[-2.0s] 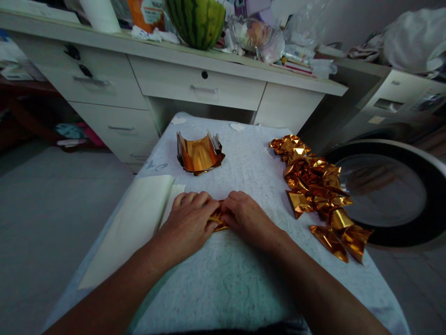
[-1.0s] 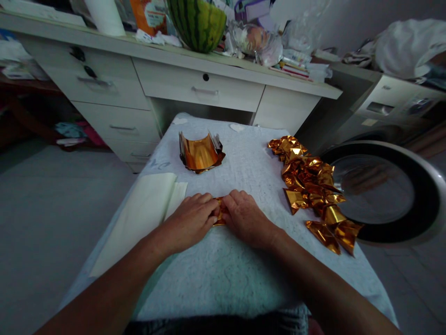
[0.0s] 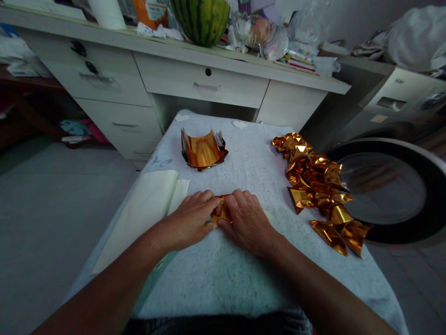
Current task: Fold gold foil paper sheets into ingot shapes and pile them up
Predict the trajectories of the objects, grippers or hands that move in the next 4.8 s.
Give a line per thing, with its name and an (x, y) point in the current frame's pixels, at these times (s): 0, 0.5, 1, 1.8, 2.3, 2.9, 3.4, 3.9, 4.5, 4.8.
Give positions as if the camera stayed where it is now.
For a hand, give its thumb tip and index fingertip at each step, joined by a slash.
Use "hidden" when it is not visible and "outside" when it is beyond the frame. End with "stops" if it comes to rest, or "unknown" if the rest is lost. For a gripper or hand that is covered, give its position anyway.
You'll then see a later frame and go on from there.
gold foil paper sheet: (221, 210) (223, 209) (228, 209) (229, 209) (227, 210) (227, 206) (227, 205) stops
left hand: (212, 221)/(216, 219) (210, 222)/(216, 218) (211, 223)/(216, 219) (212, 227)/(215, 222) (218, 230)/(216, 224) (220, 226)/(223, 226) (220, 219)/(222, 223) (216, 217)/(217, 224) (218, 215)/(218, 220) (218, 212)/(217, 219)
right hand: (220, 219)/(225, 210) (222, 220)/(226, 203) (243, 218)/(243, 191) (261, 211)/(253, 193) (232, 223)/(233, 223) (231, 223)/(230, 222) (232, 218)/(228, 223) (241, 215)/(239, 220) (243, 209)/(243, 215) (244, 209)/(245, 213)

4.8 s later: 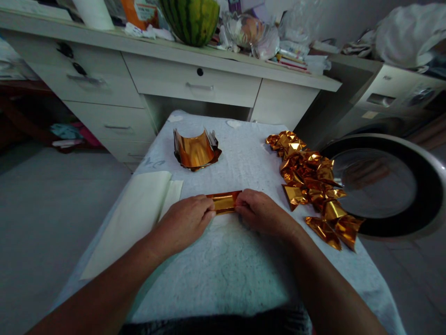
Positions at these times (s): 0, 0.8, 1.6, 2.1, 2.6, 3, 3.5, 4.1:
left hand: (212, 211)/(211, 219) (209, 209)/(206, 217) (208, 208)/(206, 214) (206, 210)/(206, 209) (206, 211)/(205, 211) (207, 210)/(207, 212) (214, 220)/(221, 219) (214, 221)/(227, 214)
right hand: (239, 208)/(240, 212) (238, 205)/(243, 208) (238, 205)/(242, 208) (238, 206)/(244, 210) (238, 205)/(242, 209) (238, 205)/(242, 209) (241, 206)/(245, 205) (239, 204)/(232, 206)

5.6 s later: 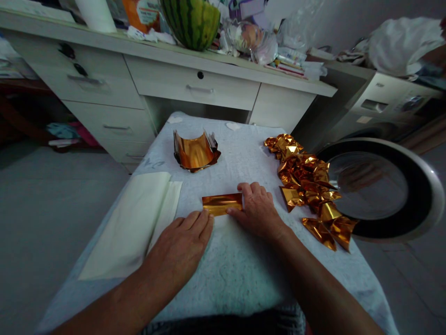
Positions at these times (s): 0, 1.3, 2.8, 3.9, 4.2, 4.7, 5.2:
left hand: (193, 232)/(211, 221) (215, 216)/(216, 214) (204, 197)/(212, 193) (209, 196)/(207, 194) (209, 194)/(208, 195) (206, 187)/(211, 191) (217, 204)/(224, 193)
right hand: (229, 206)/(237, 191) (231, 210)/(230, 210) (239, 192)/(235, 186) (235, 203)/(241, 201) (234, 203)/(239, 202) (237, 198)/(237, 197) (231, 195)/(231, 196)

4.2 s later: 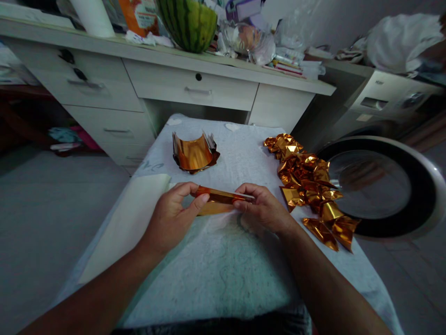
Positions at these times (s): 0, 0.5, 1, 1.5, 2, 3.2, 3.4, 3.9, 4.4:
gold foil paper sheet: (220, 200) (218, 203) (220, 198) (211, 189) (214, 192) (225, 205) stops
left hand: (208, 195)/(208, 197) (205, 188)/(210, 192) (216, 205)/(223, 194) (217, 202)/(207, 206) (204, 189)/(207, 183) (211, 215)/(228, 212) (215, 215)/(229, 212) (230, 234)/(232, 210) (220, 217)/(225, 215)
right hand: (233, 204)/(238, 203) (236, 199)/(237, 197) (230, 196)/(230, 197) (224, 214)/(214, 195) (237, 191)/(238, 186) (238, 203)/(235, 201) (247, 205)/(235, 202) (247, 220)/(238, 217) (237, 210)/(239, 213)

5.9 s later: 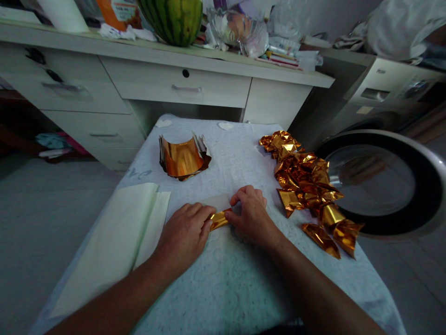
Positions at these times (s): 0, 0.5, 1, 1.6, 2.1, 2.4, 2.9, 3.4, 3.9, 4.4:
left hand: (209, 220)/(215, 219) (210, 220)/(215, 220) (208, 220)/(215, 218) (207, 218)/(211, 220) (207, 219)/(212, 215) (206, 217)/(210, 187) (204, 219)/(215, 201) (202, 221)/(213, 209) stops
right hand: (228, 212)/(231, 207) (229, 213)/(230, 211) (228, 214)/(227, 206) (228, 213)/(232, 218) (227, 213)/(230, 217) (225, 215)/(225, 216) stops

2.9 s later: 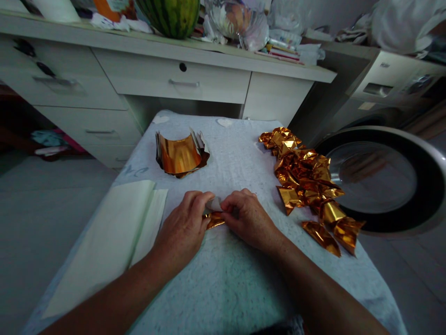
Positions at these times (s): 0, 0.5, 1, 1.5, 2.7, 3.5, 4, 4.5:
left hand: (202, 216)/(214, 199) (200, 218)/(211, 207) (201, 218)/(211, 207) (202, 218)/(212, 208) (202, 216)/(205, 215) (201, 214)/(202, 217) stops
right hand: (225, 213)/(223, 216) (225, 213)/(223, 214) (226, 212)/(223, 214) (227, 212)/(224, 214) (230, 208)/(231, 211) (233, 208)/(232, 198) (229, 207)/(224, 210) (218, 214)/(220, 218)

